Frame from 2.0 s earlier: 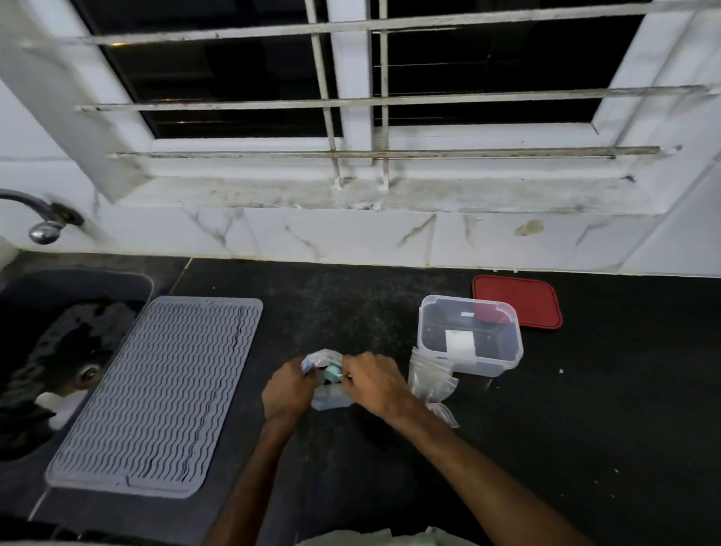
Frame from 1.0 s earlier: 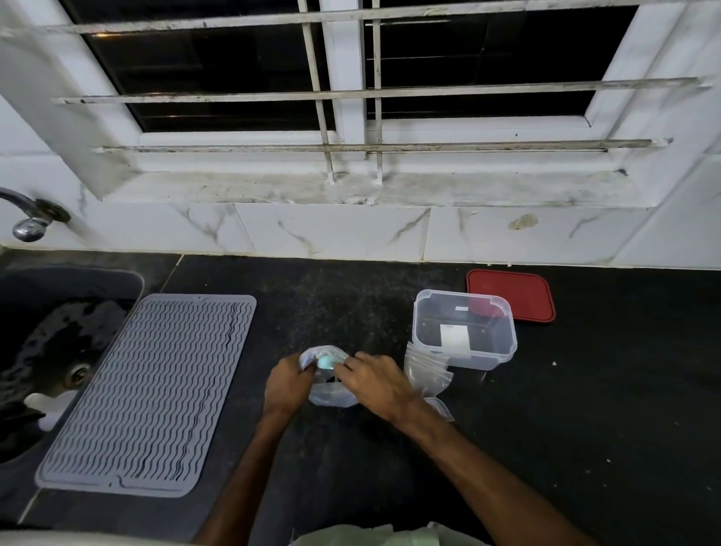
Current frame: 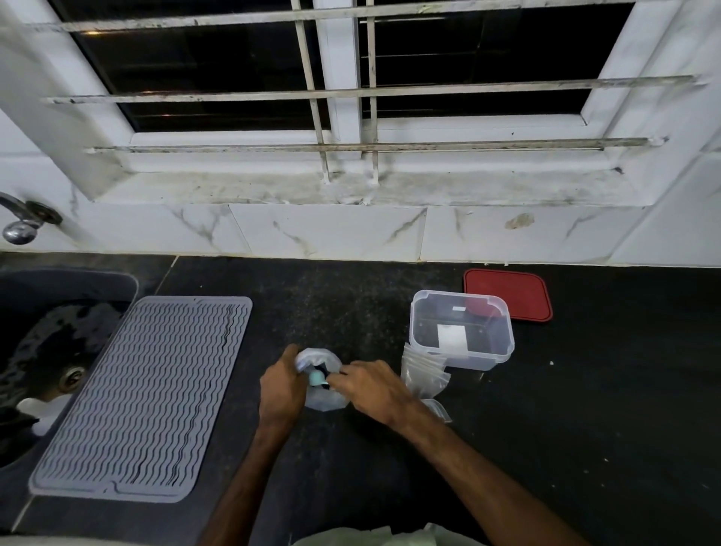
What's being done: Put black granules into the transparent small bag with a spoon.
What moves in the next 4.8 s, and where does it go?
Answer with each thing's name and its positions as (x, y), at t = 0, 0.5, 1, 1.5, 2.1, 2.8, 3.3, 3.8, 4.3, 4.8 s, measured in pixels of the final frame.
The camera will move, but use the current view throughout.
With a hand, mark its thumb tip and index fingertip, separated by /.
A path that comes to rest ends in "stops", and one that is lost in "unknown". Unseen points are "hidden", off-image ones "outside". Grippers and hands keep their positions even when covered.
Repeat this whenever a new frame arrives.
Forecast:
teal measuring spoon: (322, 379) (326, 385) (333, 386) (332, 382) (335, 391) (339, 400) (342, 378) (345, 371) (355, 361) (387, 339)
bluish-white plastic bag of black granules: (321, 379) (321, 384) (319, 389) (319, 391) (322, 407) (323, 405) (320, 387) (329, 374) (332, 382) (331, 381)
left hand: (299, 367)/(301, 366) (298, 365)/(304, 366) (299, 368)/(304, 357) (299, 368)/(299, 366) (315, 400)/(300, 405) (317, 393)/(313, 388) (312, 382)/(304, 382) (322, 367)/(301, 371) (331, 367)/(306, 371) (393, 408)/(394, 391)
right hand: (343, 387)/(329, 374) (348, 397)/(337, 387) (361, 405)/(345, 390) (354, 389)/(346, 381) (349, 391)/(349, 386) (344, 398)/(351, 412) (350, 379)/(351, 388) (352, 372)/(356, 377) (361, 365)/(363, 372) (397, 344)/(396, 351)

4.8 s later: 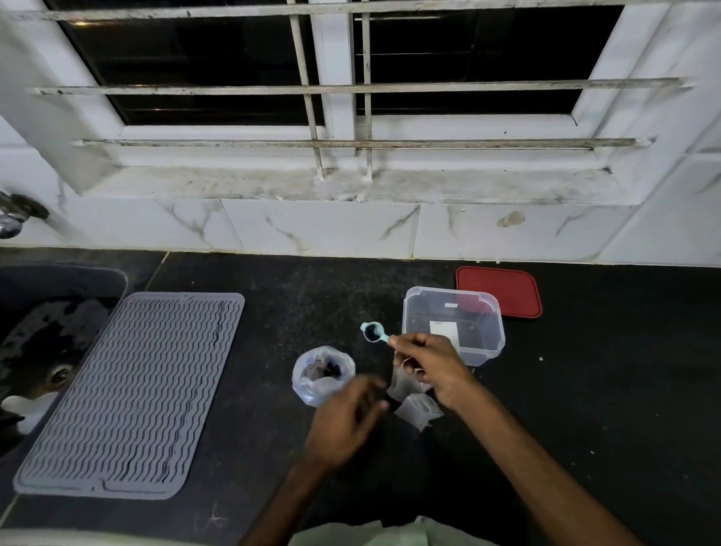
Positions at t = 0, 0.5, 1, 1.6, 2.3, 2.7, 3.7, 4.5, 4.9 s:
teal measuring spoon: (380, 334) (434, 385) (428, 392) (434, 384) (429, 370) (424, 367) (338, 370) (346, 368) (340, 378)
left hand: (385, 403)/(386, 385) (417, 407)/(417, 399) (415, 406)/(417, 398) (413, 397)/(417, 392) (412, 392)/(413, 375) (400, 397)/(395, 381) (331, 374)/(308, 389) (313, 376)/(315, 371) (315, 375)/(320, 372)
right hand: (390, 339)/(388, 346) (446, 391)/(445, 397) (436, 398)/(437, 396) (436, 391)/(435, 384) (438, 370)/(438, 370) (434, 368)/(434, 365) (341, 368)/(340, 363) (351, 373)/(354, 373) (347, 382)/(351, 398)

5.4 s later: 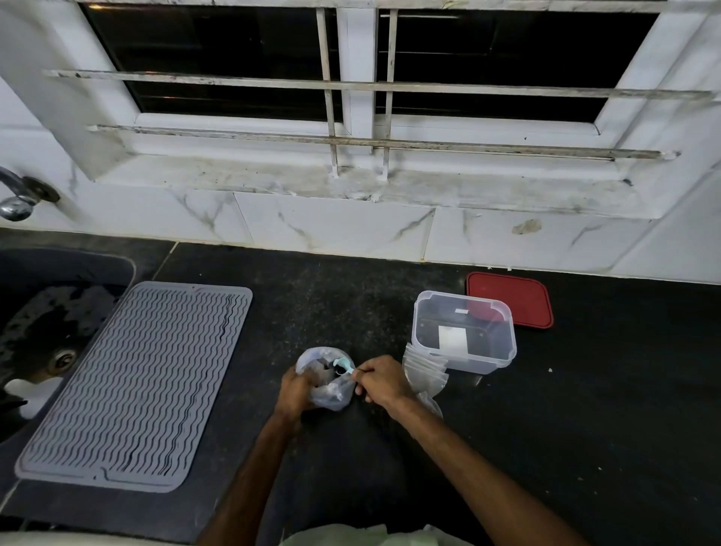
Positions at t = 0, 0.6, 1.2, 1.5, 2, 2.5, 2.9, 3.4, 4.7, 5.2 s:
teal measuring spoon: (347, 368) (348, 373) (349, 380) (348, 379) (349, 378) (369, 362) (452, 390) (449, 414) (445, 388) (448, 371)
bluish-white plastic bag of black granules: (327, 378) (329, 378) (332, 377) (333, 377) (330, 376) (326, 378) (304, 386) stops
small transparent zip bag: (429, 405) (429, 405) (429, 405) (429, 405) (429, 405) (429, 405) (429, 405) (448, 426) (429, 415) (427, 415)
left hand: (315, 376)/(322, 370) (320, 373)/(315, 365) (337, 378)/(318, 362) (342, 373)/(322, 359) (323, 365)/(309, 359) (321, 362)/(296, 356) (391, 398)/(394, 386) (424, 417)/(429, 408) (417, 410)/(421, 401) (404, 396)/(388, 377)
right hand: (356, 375)/(352, 386) (356, 379)/(356, 393) (359, 380)/(356, 395) (357, 378)/(355, 392) (357, 379)/(354, 390) (380, 367)/(374, 376) (465, 400)/(454, 406) (460, 423)/(456, 432) (457, 398)/(454, 399) (459, 383)/(449, 392)

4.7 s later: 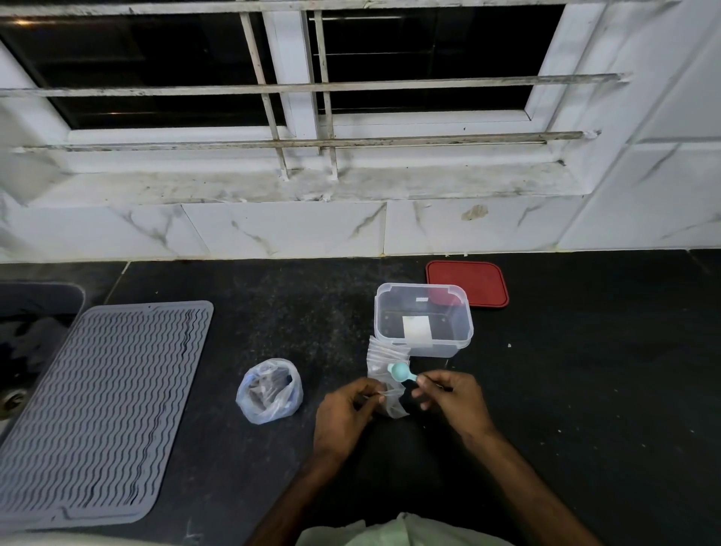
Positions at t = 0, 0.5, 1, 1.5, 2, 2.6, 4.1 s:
teal measuring spoon: (408, 375) (407, 358) (301, 345) (304, 337) (306, 336) (319, 331) (279, 365)
bluish-white plastic bag of black granules: (269, 391) (269, 391) (281, 390) (275, 377) (270, 367) (276, 364) (264, 362)
left hand: (383, 399)/(385, 390) (367, 387)/(351, 371) (278, 389)/(261, 410) (276, 374)/(248, 361) (262, 364)/(253, 363) (279, 364)/(256, 357) (258, 381)/(240, 374)
right hand: (420, 382)/(417, 384) (418, 367)/(410, 378) (276, 375)/(309, 355) (297, 368)/(305, 358) (271, 369)/(301, 352) (283, 372)/(313, 351) (283, 372)/(286, 354)

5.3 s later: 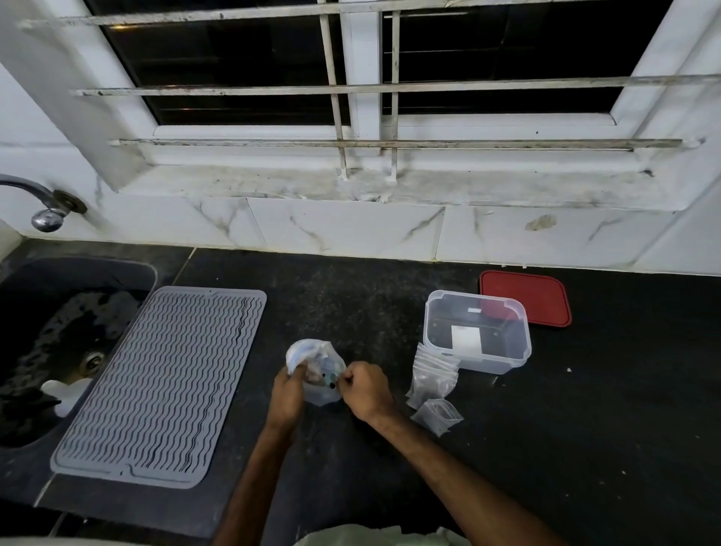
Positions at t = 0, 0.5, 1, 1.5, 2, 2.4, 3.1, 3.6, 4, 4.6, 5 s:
teal measuring spoon: (333, 379) (330, 379) (334, 374) (328, 373) (330, 371) (333, 371) (349, 359) (407, 346) (450, 375) (460, 407) (458, 417)
bluish-white plastic bag of black granules: (315, 370) (313, 370) (318, 361) (311, 357) (310, 355) (309, 360) (311, 362) (297, 374) stops
left hand: (304, 361)/(311, 357) (313, 373)/(318, 359) (321, 373)/(322, 352) (320, 367)/(316, 350) (316, 348)/(317, 338) (315, 369)/(314, 356) (322, 360)/(303, 359) (371, 377)/(371, 361) (385, 391)/(388, 384) (439, 415)/(449, 406) (438, 418)/(442, 406)
right hand: (340, 376)/(344, 385) (336, 379)/(340, 391) (340, 370)/(344, 381) (333, 369)/(336, 380) (333, 366)/(338, 378) (338, 367)/(341, 378) (352, 357)/(353, 369) (413, 344)/(413, 357) (456, 375)/(457, 391) (462, 408)/(467, 417) (461, 417)/(465, 427)

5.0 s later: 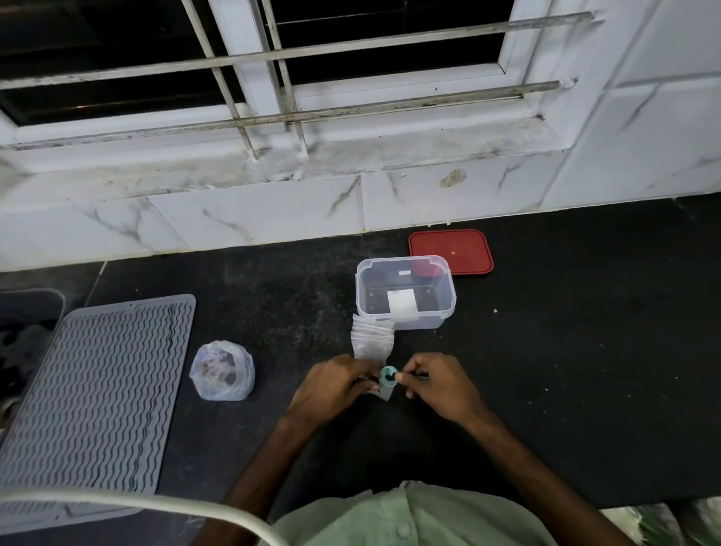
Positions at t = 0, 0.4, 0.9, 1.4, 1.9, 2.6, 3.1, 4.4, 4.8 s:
teal measuring spoon: (394, 376) (391, 380) (388, 378) (387, 366) (391, 375) (392, 359) (439, 359) (457, 347) (457, 347)
small transparent zip bag: (383, 388) (375, 388) (377, 390) (378, 378) (382, 382) (382, 372) (379, 379) (373, 374) (372, 363)
left hand: (376, 380)/(380, 369) (371, 395)/(372, 382) (368, 389)/(371, 382) (363, 381)/(364, 376) (371, 383)/(373, 375) (369, 376)/(367, 372) (363, 372)/(362, 362) (349, 343)/(356, 352) (373, 344)/(368, 336)
right hand: (397, 375)/(401, 383) (393, 385)/(398, 388) (387, 388)/(393, 380) (395, 369)/(394, 369) (392, 383)/(396, 379) (397, 368)/(404, 362) (442, 358)/(451, 355) (391, 374)/(391, 380) (377, 352)/(376, 346)

